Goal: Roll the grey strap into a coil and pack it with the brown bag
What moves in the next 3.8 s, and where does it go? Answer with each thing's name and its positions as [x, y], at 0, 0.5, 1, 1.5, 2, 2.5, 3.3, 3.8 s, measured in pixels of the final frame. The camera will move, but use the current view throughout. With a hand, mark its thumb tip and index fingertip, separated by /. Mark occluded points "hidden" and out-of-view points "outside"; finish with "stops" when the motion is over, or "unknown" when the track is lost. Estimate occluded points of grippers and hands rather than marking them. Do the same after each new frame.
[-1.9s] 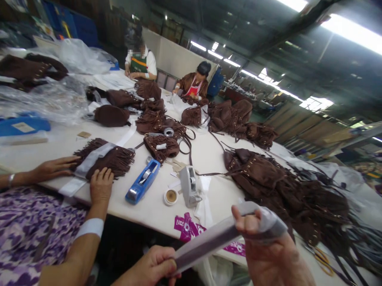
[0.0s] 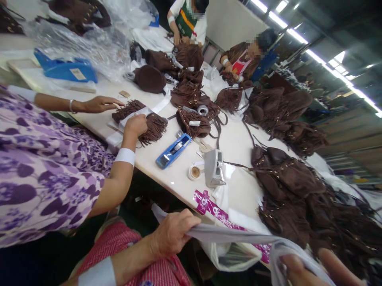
grey wrapped strap: [251, 238] [288, 214] [222, 208] [208, 249] [237, 219] [245, 205] [204, 240] [223, 235]
left hand: [195, 235]/[201, 225] [193, 222]/[192, 233] [195, 218]/[192, 245] [193, 229]/[193, 232] [178, 213]/[180, 215] [192, 222]/[188, 235] [184, 219]/[192, 219] [186, 202]/[190, 204]

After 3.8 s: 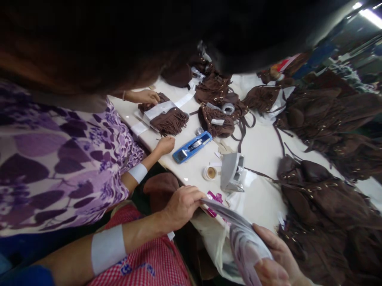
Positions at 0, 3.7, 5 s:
grey wrapped strap: [244, 242] outside [312, 281]
left hand: [204, 200]/[208, 203] outside outside/[307, 277]

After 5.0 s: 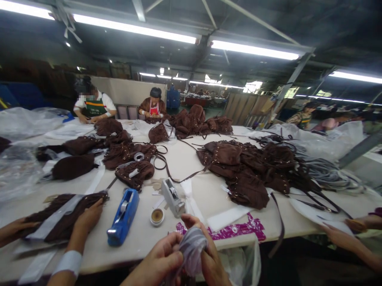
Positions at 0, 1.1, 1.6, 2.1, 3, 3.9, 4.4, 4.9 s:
grey wrapped strap: [192, 249] [195, 283] outside outside outside [187, 270] [186, 275] [188, 281]
left hand: [189, 255]/[189, 250] outside unknown
right hand: [194, 236]/[186, 220] outside unknown

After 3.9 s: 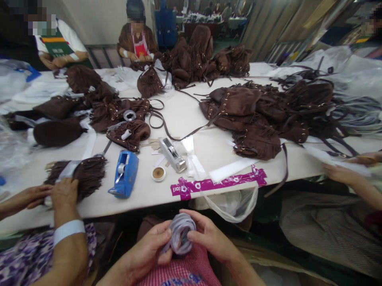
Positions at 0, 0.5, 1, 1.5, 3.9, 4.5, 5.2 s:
grey wrapped strap: [181, 234] [180, 238] [182, 247] [179, 221] hidden hidden [84, 228]
small cardboard strip: hidden hidden hidden hidden [145, 144] [143, 144] [142, 212]
left hand: [175, 229]/[184, 232] [173, 235]/[182, 236] [171, 245]/[184, 245] [169, 228]/[179, 224] [5, 87]/[9, 88] outside [60, 184]/[85, 178]
right hand: [188, 238]/[181, 212] [185, 243]/[182, 225] [195, 250]/[181, 232] [188, 227]/[184, 210] [148, 145]/[149, 143] [145, 145]/[148, 143] [140, 211]/[153, 213]

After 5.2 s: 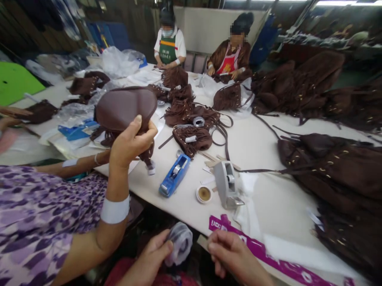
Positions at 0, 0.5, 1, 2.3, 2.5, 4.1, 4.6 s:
grey wrapped strap: [179, 243] [204, 265] [209, 282] outside outside outside outside
small cardboard strip: [204, 242] [214, 280] outside hidden hidden hidden hidden
left hand: [171, 180]/[178, 177] [203, 261]/[206, 249] [207, 277]/[210, 261] outside outside outside outside
right hand: [206, 243]/[212, 252] [220, 285]/outside outside outside unknown

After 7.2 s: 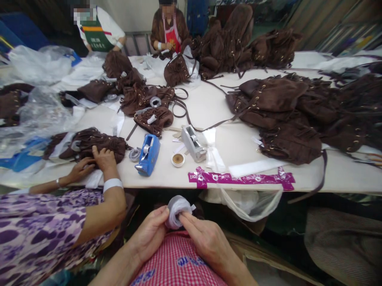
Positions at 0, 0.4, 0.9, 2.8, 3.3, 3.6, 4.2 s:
grey wrapped strap: [178, 212] [161, 196] [149, 179] [201, 137] [200, 137] [202, 139] [210, 122]
brown fringed bag: hidden [174, 218] [158, 229] [223, 165] stops
left hand: [173, 209]/[178, 208] [153, 195]/[159, 191] [138, 180]/[143, 176] [198, 129]/[199, 134] unknown
right hand: [190, 227]/[178, 217] [208, 214]/[192, 212] [172, 233]/[177, 237] [212, 138]/[206, 135] [210, 140]/[204, 138] [212, 141]/[208, 140] [214, 133]/[212, 133]

